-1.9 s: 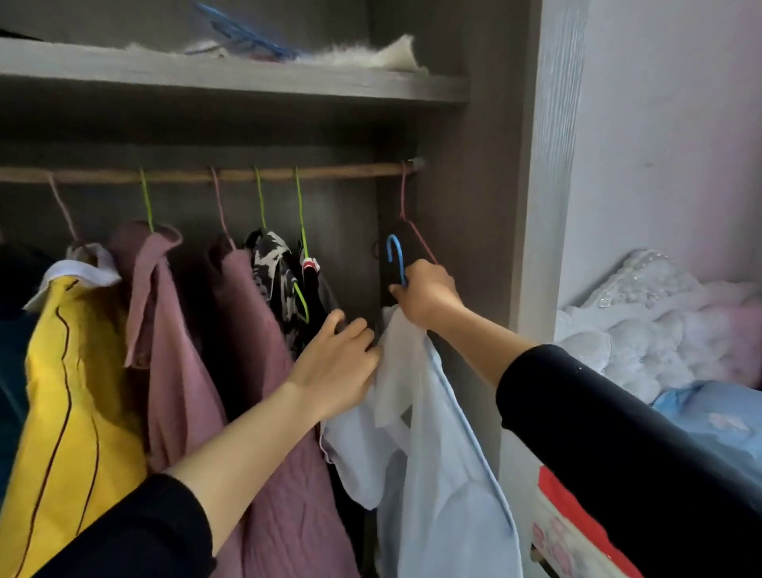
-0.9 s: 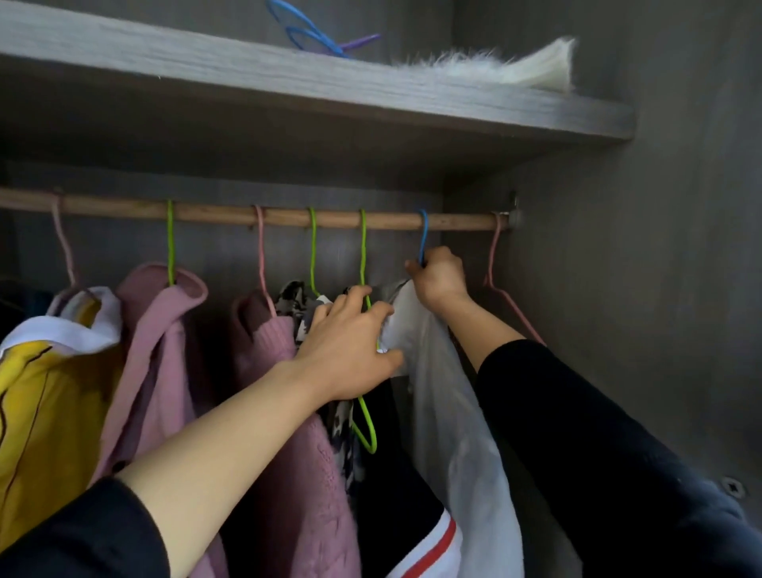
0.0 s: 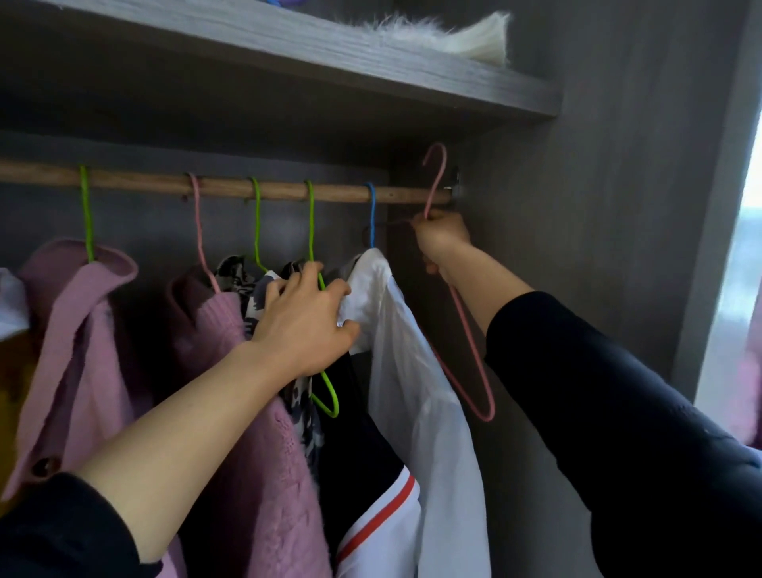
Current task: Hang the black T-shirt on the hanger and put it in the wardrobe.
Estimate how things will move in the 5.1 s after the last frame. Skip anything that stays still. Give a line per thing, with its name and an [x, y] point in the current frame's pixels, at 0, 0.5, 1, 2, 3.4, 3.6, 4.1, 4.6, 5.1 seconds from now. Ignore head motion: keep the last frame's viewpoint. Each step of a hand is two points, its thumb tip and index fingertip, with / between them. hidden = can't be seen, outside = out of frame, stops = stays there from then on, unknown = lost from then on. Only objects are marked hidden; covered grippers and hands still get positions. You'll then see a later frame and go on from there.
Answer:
pink wire hanger: [455, 304] [544, 442] hidden hidden hidden hidden hidden hidden hidden
black top with red-striped white sleeves: [363, 471] [383, 482] [390, 517] stops
left hand: [355, 315]/[349, 281] [388, 346]/[389, 311] outside unknown
right hand: [420, 217]/[414, 221] [495, 310]/[475, 306] unknown

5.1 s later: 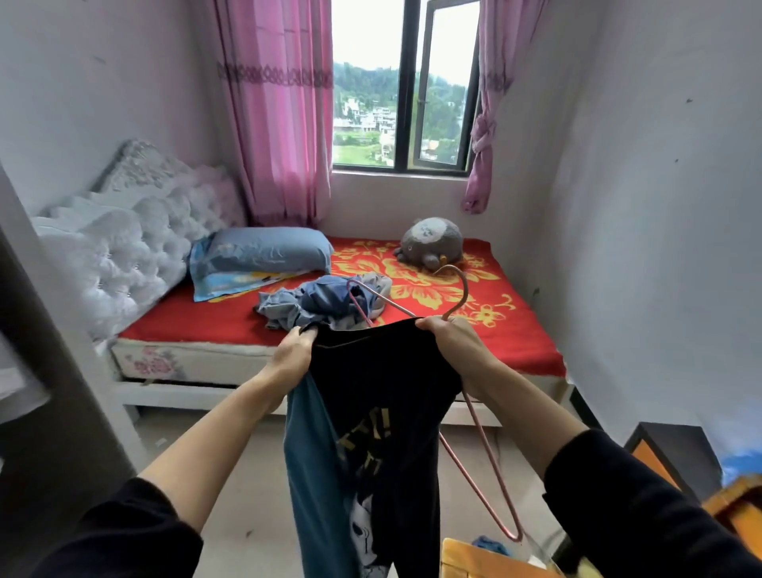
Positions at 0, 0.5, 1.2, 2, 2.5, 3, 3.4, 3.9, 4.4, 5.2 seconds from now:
white shirt on blue hanger: [18, 375] [18, 375] [18, 375] [18, 375] [18, 375] [18, 375] [18, 375] [18, 375] outside outside
pink wire hanger: [458, 387] [448, 367] [374, 323] [356, 317] [336, 277] [236, 269] [107, 244] [27, 226] outside outside
black T-shirt with teal sleeve: [369, 441] [387, 432] [352, 442] [377, 438] [361, 427] [325, 402] [216, 367] [142, 337] [89, 297] outside
left hand: [311, 330]/[323, 330] [344, 304]/[360, 313] [304, 279]/[323, 290] [292, 315]/[293, 324] [288, 326]/[285, 298] [221, 339]/[223, 325] [9, 310]/[10, 291] outside outside outside
right hand: [415, 321]/[417, 331] [445, 303]/[437, 309] [410, 329]/[410, 365] [349, 308]/[371, 331] [337, 279]/[350, 281] [232, 257]/[236, 267] [109, 231]/[107, 239] [27, 211]/[23, 223] outside outside

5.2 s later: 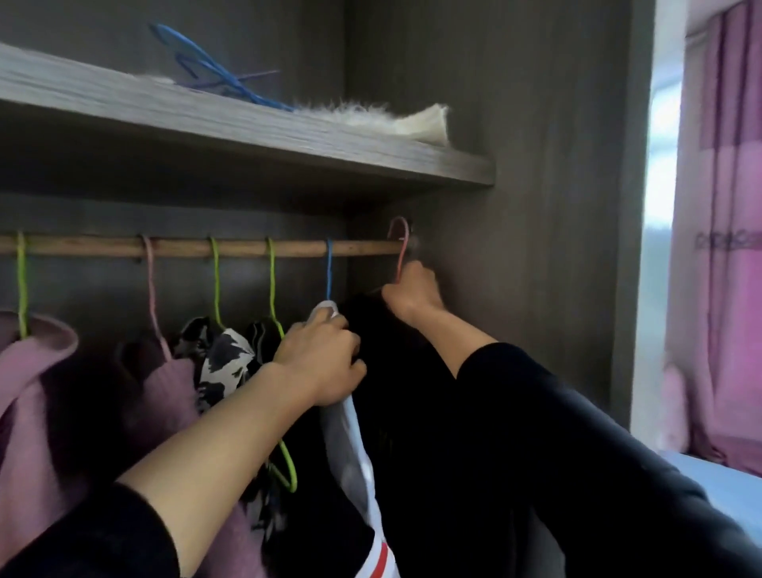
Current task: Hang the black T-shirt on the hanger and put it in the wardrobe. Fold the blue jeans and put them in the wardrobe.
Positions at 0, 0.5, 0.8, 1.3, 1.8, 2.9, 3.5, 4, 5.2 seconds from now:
white shirt on blue hanger: [349, 447] [354, 443] [365, 461] outside outside hidden hidden hidden hidden
pink wire hanger: [399, 272] [382, 300] [384, 306] [384, 306] hidden hidden hidden hidden hidden
black T-shirt with teal sleeve: [429, 453] [432, 462] [449, 523] [449, 523] hidden hidden hidden hidden hidden
black top with red-striped white sleeves: [321, 489] [329, 490] [341, 513] outside hidden hidden hidden hidden hidden
left hand: [369, 356]/[359, 345] [369, 358]/[363, 342] [370, 355]/[363, 344] [533, 475]/[527, 427] outside outside outside outside unknown
right hand: [389, 288]/[389, 286] [376, 305]/[374, 309] [392, 309]/[393, 301] [684, 523]/[651, 473] outside outside outside outside unknown

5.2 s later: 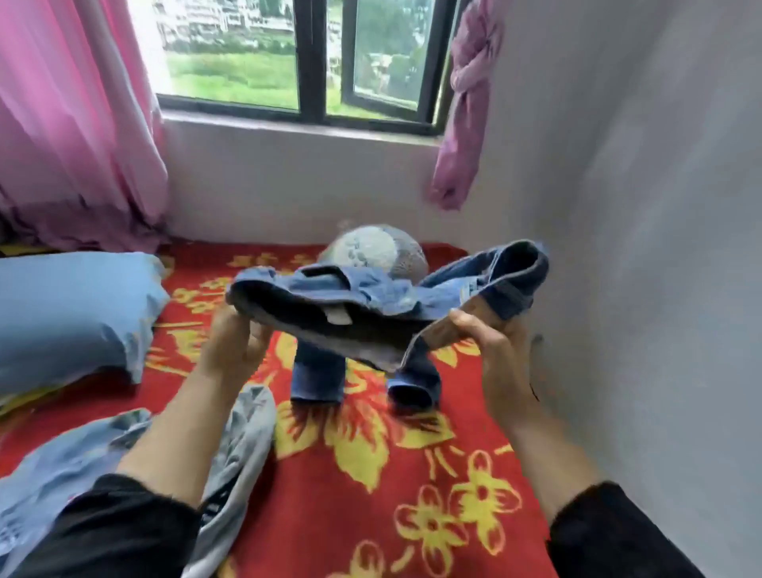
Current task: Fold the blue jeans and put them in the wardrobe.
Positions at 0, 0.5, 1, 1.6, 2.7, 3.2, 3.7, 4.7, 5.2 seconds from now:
blue jeans: [381, 310] [365, 523] [366, 515] outside [364, 548] [342, 514] [335, 474] [348, 529] [392, 519]
right hand: [452, 312]/[455, 330] outside outside outside [410, 452]/[408, 429] [322, 370]/[330, 374] [339, 357]/[342, 354] [446, 393]/[475, 389] [453, 361]/[469, 369]

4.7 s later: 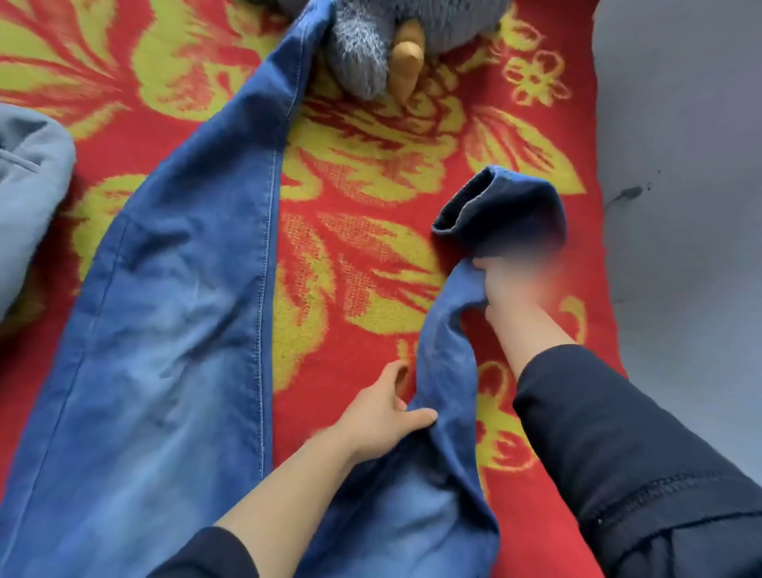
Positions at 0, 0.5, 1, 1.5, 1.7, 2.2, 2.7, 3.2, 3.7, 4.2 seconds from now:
blue jeans: [226, 429] [306, 427] [306, 435] [272, 476] [255, 523] [263, 515] [174, 488] [181, 424] [181, 424] [214, 375]
left hand: [435, 413]/[415, 369] [351, 343]/[355, 345] [353, 354]/[349, 352] [432, 542]/[424, 473] outside/[408, 560] outside outside outside [70, 495]/[40, 414] [182, 400]/[114, 293]
right hand: [472, 254]/[529, 261] [512, 193]/[532, 217] [415, 275]/[434, 257] [461, 383]/[482, 378] [449, 455]/[458, 440] [428, 488]/[425, 486] [27, 574]/[63, 474] outside/[106, 503] [240, 366]/[272, 341] [345, 239]/[403, 205]

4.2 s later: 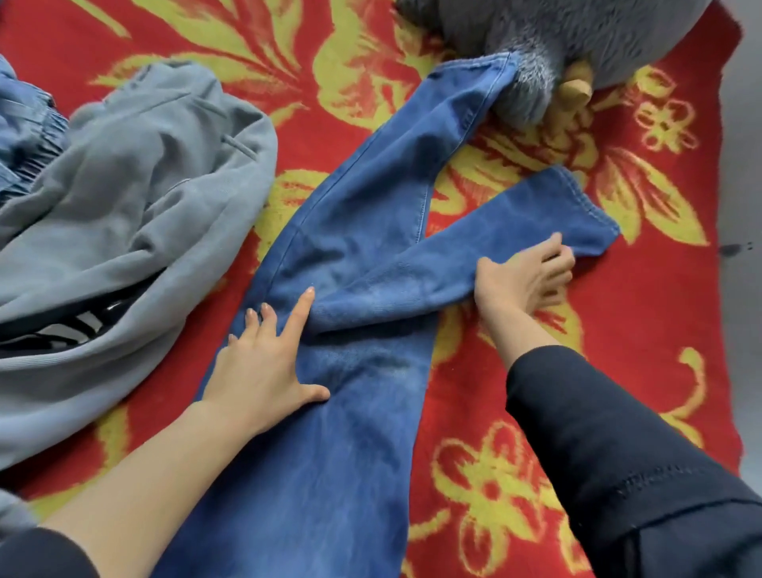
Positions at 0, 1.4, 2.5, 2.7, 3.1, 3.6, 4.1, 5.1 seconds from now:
blue jeans: [351, 369] [367, 290] [329, 399] [307, 418] [285, 467] outside outside [327, 438]
left hand: [337, 390]/[303, 281] [311, 271]/[284, 272] [277, 393]/[251, 377] [216, 487]/[194, 433] outside outside unknown
right hand: [492, 261]/[558, 238] [496, 62]/[491, 80] [340, 454]/[385, 392] [326, 533]/[405, 474] outside outside outside [416, 391]/[424, 388]

